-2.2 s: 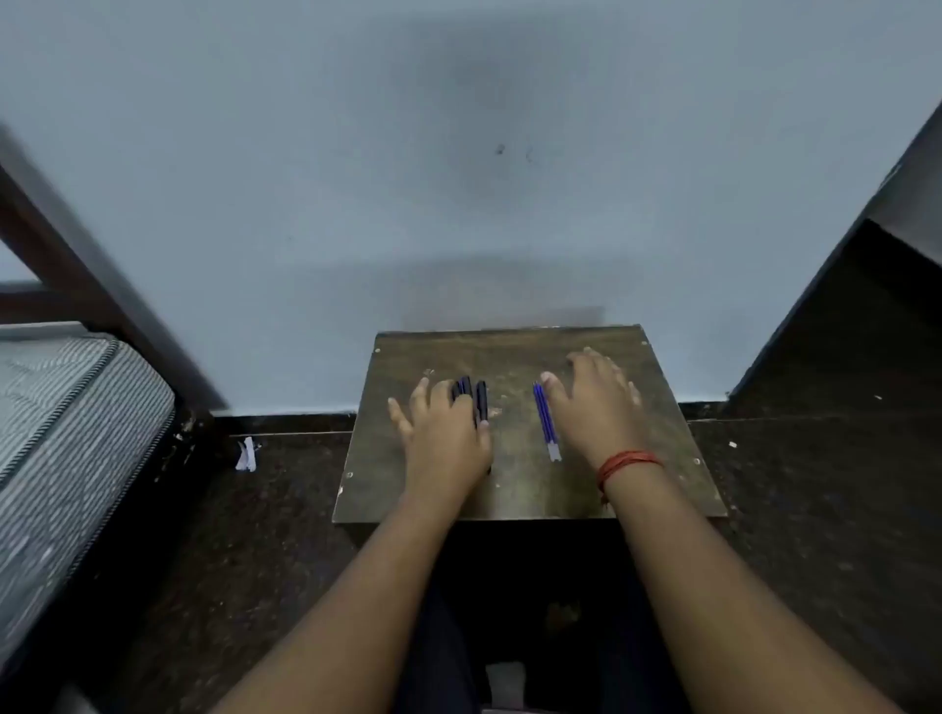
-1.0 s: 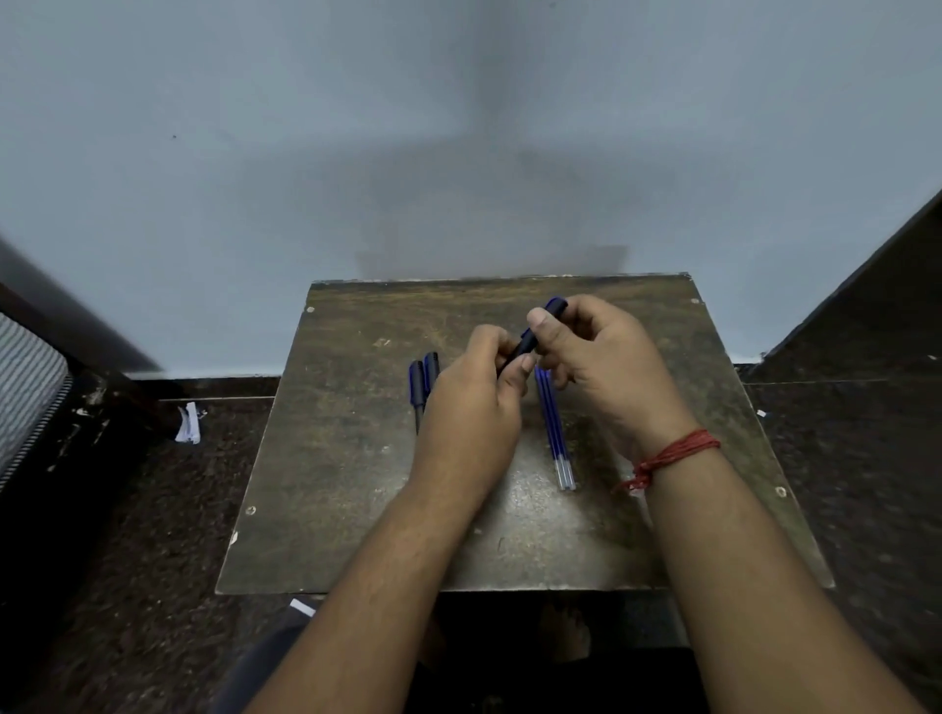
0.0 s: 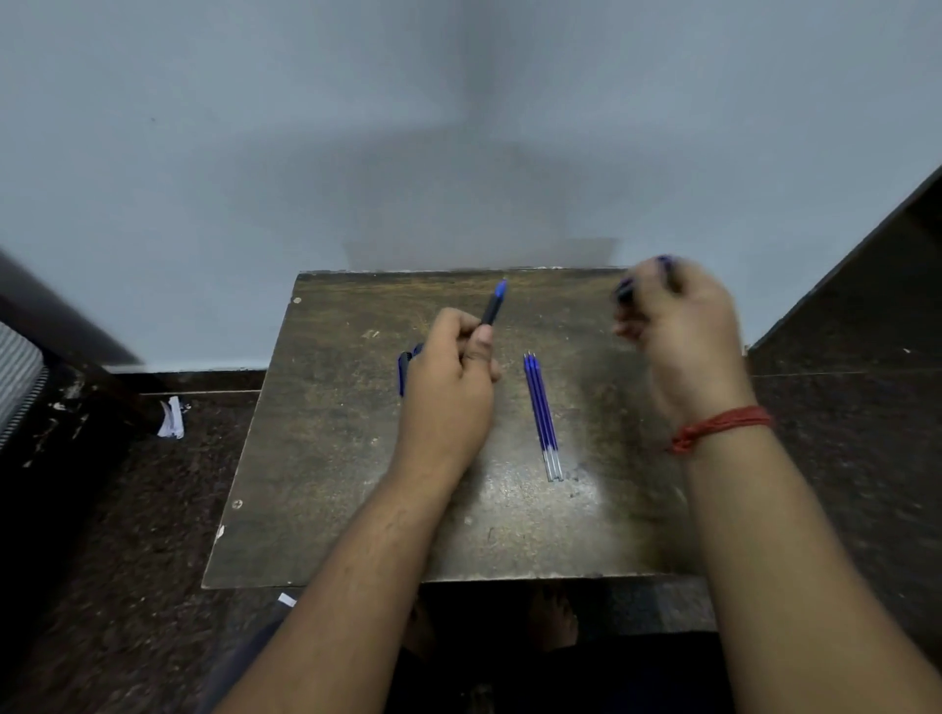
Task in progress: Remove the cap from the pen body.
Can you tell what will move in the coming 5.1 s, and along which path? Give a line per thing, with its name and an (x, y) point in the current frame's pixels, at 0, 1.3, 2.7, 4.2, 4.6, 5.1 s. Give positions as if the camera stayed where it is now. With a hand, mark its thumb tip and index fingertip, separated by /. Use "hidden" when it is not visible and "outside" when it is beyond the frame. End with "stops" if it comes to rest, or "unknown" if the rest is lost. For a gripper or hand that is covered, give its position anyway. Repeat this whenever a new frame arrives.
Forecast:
black pen barrel: (483, 325) (508, 351) (502, 347) stops
black pen cap with blue clip: (643, 280) (587, 391) stops
black and blue pen grip tip: (496, 299) (548, 320) (535, 314) (539, 308) (542, 306) (621, 265)
left hand: (484, 329)/(493, 346) (519, 351)/(519, 363) (507, 345)/(517, 361) (514, 349)/(520, 351) (511, 348)/(518, 354) (509, 345)/(521, 329)
right hand: (640, 266)/(632, 271) (527, 310)/(539, 323) (522, 311)/(542, 280) (529, 309)/(549, 280) (541, 311)/(552, 270) (620, 265)/(642, 247)

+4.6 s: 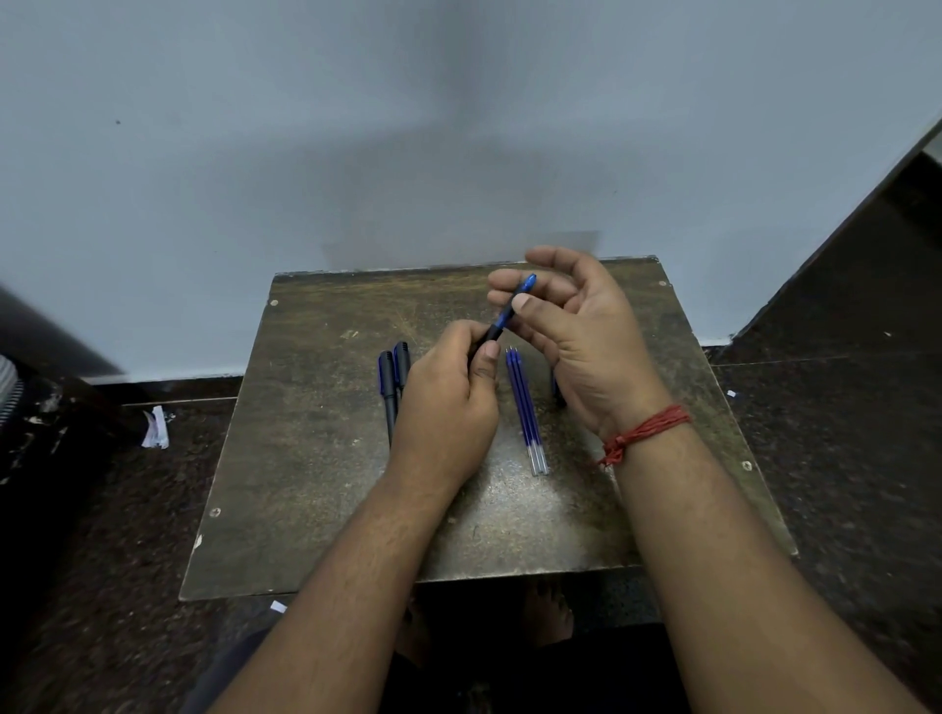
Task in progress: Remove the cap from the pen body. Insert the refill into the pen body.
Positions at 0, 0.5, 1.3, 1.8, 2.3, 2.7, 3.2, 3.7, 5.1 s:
black pen barrel: (484, 340) (484, 338) (471, 332) (475, 338) (484, 342) (481, 342) (477, 337) (440, 319) (450, 322)
black and blue pen grip tip: (517, 299) (594, 254) (572, 379) stops
blue ink refill: hidden (509, 304) (494, 296) (506, 300) (600, 270) (618, 305) (622, 381) hidden hidden
blue ink refill: (533, 409) (533, 409) (533, 409) (533, 409) (533, 409) (533, 409) (533, 409) (533, 409) (536, 351)
left hand: (490, 343)/(498, 349) (487, 340)/(500, 324) (476, 335)/(485, 315) (483, 340)/(488, 336) (489, 345)/(495, 344) (487, 342)/(492, 341) (481, 339)/(487, 335) (446, 320)/(451, 313) (456, 321)/(460, 315)
right hand: (519, 305)/(528, 263) (596, 256)/(617, 237) (580, 325)/(583, 322) (488, 322)/(497, 330) (625, 253)/(626, 254) (633, 311)/(630, 327) (617, 348)/(626, 346) (539, 349)/(534, 351) (532, 313)/(532, 332)

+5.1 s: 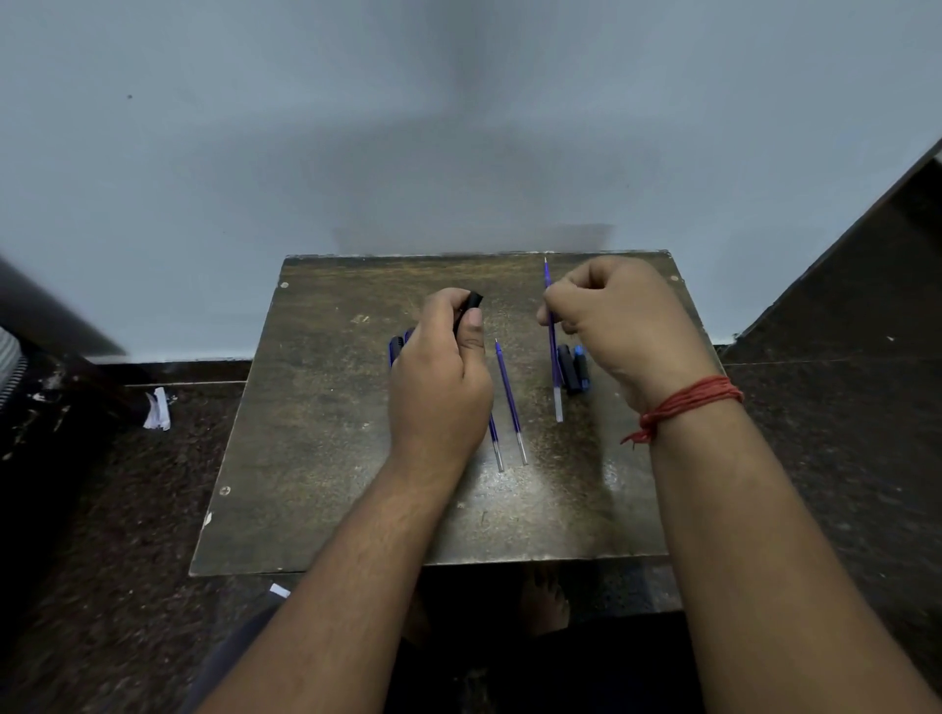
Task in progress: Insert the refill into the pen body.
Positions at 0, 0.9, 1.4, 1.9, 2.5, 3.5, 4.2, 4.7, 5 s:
black pen barrel: (465, 308) (491, 321) (494, 322) (437, 302) (447, 307) (492, 323) stops
black and blue pen grip tip: (581, 367) (581, 367) (581, 367) (581, 367) (581, 368) (582, 253) (566, 264) (530, 288) (533, 295)
blue ink refill: (552, 339) (571, 268) (528, 287) (460, 258) (471, 265) (532, 291) (523, 297) hidden hidden
left hand: (471, 307)/(475, 302) (494, 322)/(499, 311) (497, 327)/(500, 318) (444, 307)/(444, 298) (452, 312)/(452, 305) (496, 328)/(499, 323) stops
right hand: (548, 301)/(548, 320) (601, 248)/(601, 241) (523, 288)/(520, 284) (563, 287)/(562, 295) (593, 331)/(594, 336) (593, 242)/(586, 231) (578, 258)/(565, 242) (537, 280)/(524, 272) (540, 289)/(528, 284)

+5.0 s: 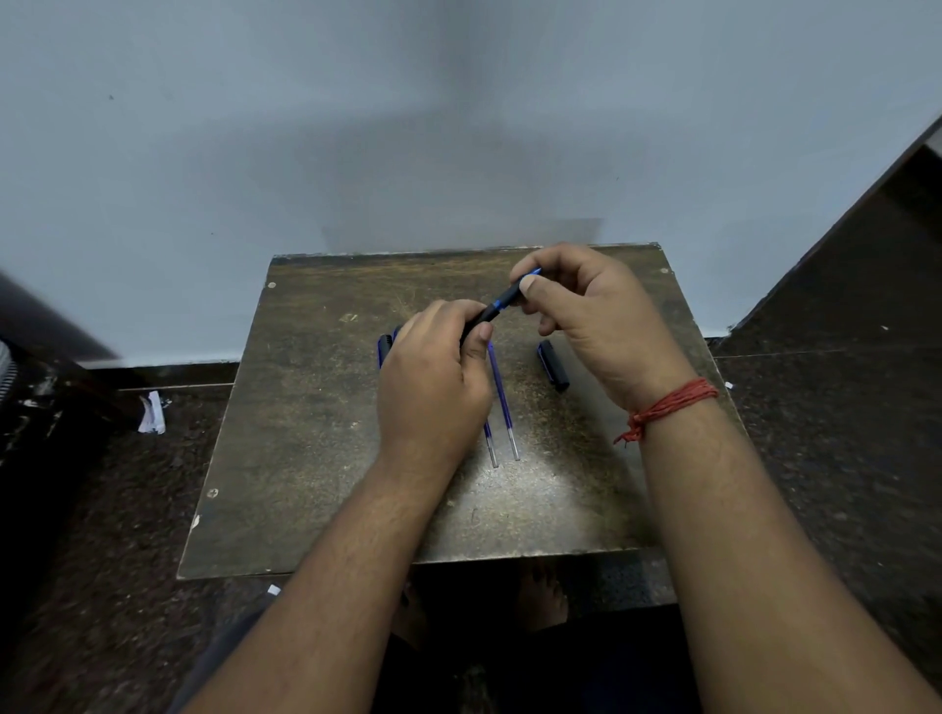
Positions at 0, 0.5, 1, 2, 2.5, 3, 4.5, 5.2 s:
black pen cap with blue clip: (552, 365) (552, 365) (552, 365) (552, 365) (552, 365) (552, 365) (552, 365) (577, 259)
black and blue pen grip tip: (517, 289) (520, 285) (519, 285) (521, 286) (516, 286) (517, 282) (491, 278) (508, 285)
right hand: (525, 283)/(514, 278) (514, 284)/(517, 276) (507, 278)/(517, 286) (525, 254)/(533, 279) (524, 260)/(523, 263) (525, 267)/(517, 270) (547, 319)/(568, 322) (598, 234)/(602, 245)

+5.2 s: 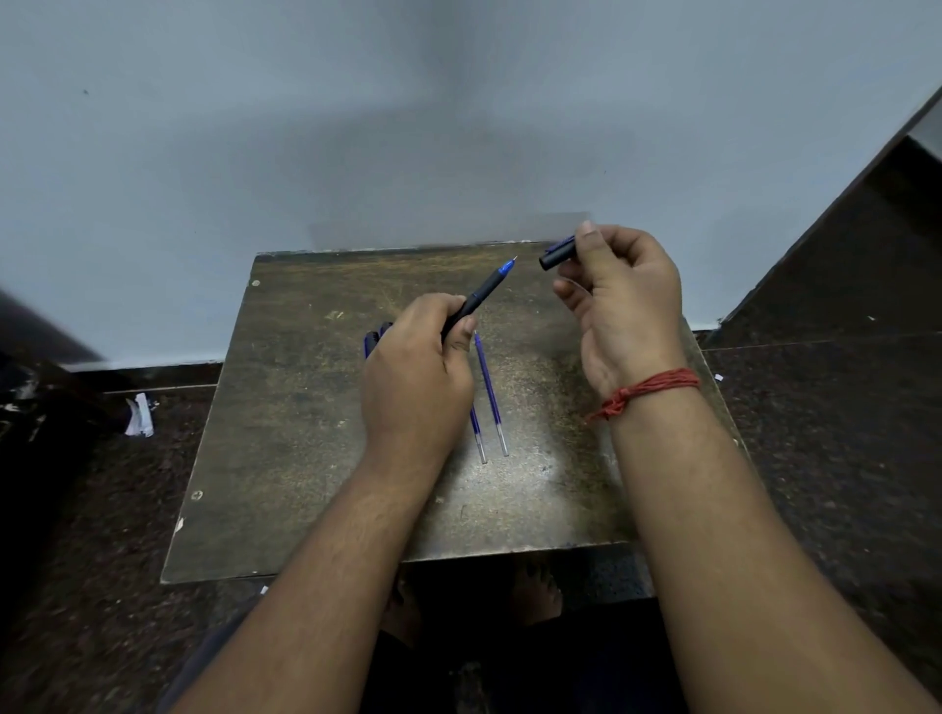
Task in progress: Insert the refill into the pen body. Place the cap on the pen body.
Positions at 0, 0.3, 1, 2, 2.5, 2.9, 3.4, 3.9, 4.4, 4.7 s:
black pen barrel: (458, 315) (472, 319) (454, 317) (569, 400) (565, 411) (560, 424) stops
black pen cap with blue clip: (561, 252) (549, 254) (494, 272) (548, 318) (545, 322) (541, 325) (541, 325) hidden hidden hidden
black pen barrel: hidden hidden hidden (396, 417) (399, 448) (404, 374) (407, 367) (460, 322) (465, 320) (479, 314)
black pen cap with blue clip: (387, 335) (387, 335) (387, 335) (387, 335) (380, 343) (401, 347) (412, 338) (481, 290) (501, 272) (511, 273)
left hand: (462, 316)/(463, 309) (476, 320)/(477, 313) (457, 321)/(462, 320) (359, 311)/(363, 324) (386, 351)/(370, 363) (408, 368)/(378, 367) (415, 357)/(393, 361) (463, 325)/(458, 324) (471, 319)/(467, 327) (469, 316)/(473, 330)
right hand: (584, 228)/(588, 238) (567, 229)/(577, 238) (493, 269)/(509, 263) (554, 326)/(565, 317) (529, 281)/(542, 277) (560, 265)/(557, 271) (554, 250)/(553, 260) (496, 250)/(488, 281) (502, 270)/(496, 265) (516, 266)/(504, 261)

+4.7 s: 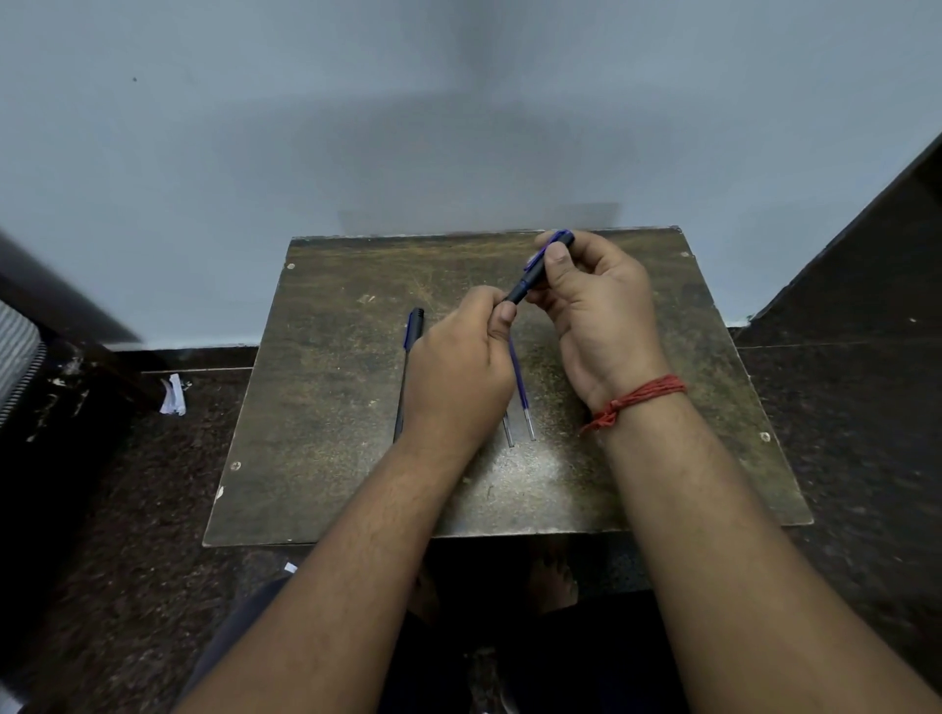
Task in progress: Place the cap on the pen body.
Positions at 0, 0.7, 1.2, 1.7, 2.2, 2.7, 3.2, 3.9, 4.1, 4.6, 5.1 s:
black pen barrel: (511, 299) (446, 284) (458, 285) (504, 303) (496, 295) (497, 296) (501, 299) (505, 297) stops
black pen cap with blue clip: (548, 256) (549, 288) (544, 335) stops
black and blue pen grip tip: hidden (462, 240) (478, 243) (536, 267) (522, 261) (523, 262) (533, 257) (551, 242) (541, 246) (571, 231) (542, 252)
left hand: (502, 300)/(504, 314) (444, 290)/(455, 298) (454, 293)/(460, 296) (500, 307)/(501, 317) (485, 301)/(493, 318) (489, 301)/(498, 314) (500, 308)/(502, 296) (498, 309)/(502, 294) (493, 312)/(505, 270) (489, 315)/(516, 271) (505, 302)/(515, 278)
right hand: (550, 251)/(538, 246) (535, 292)/(559, 279) (552, 256)/(566, 271) (526, 247)/(537, 258) (522, 247)/(527, 238) (520, 252)/(534, 252) (529, 249)/(538, 251) (557, 245)/(549, 231) (550, 250)/(540, 238) (576, 235)/(576, 222) (548, 252)/(546, 243)

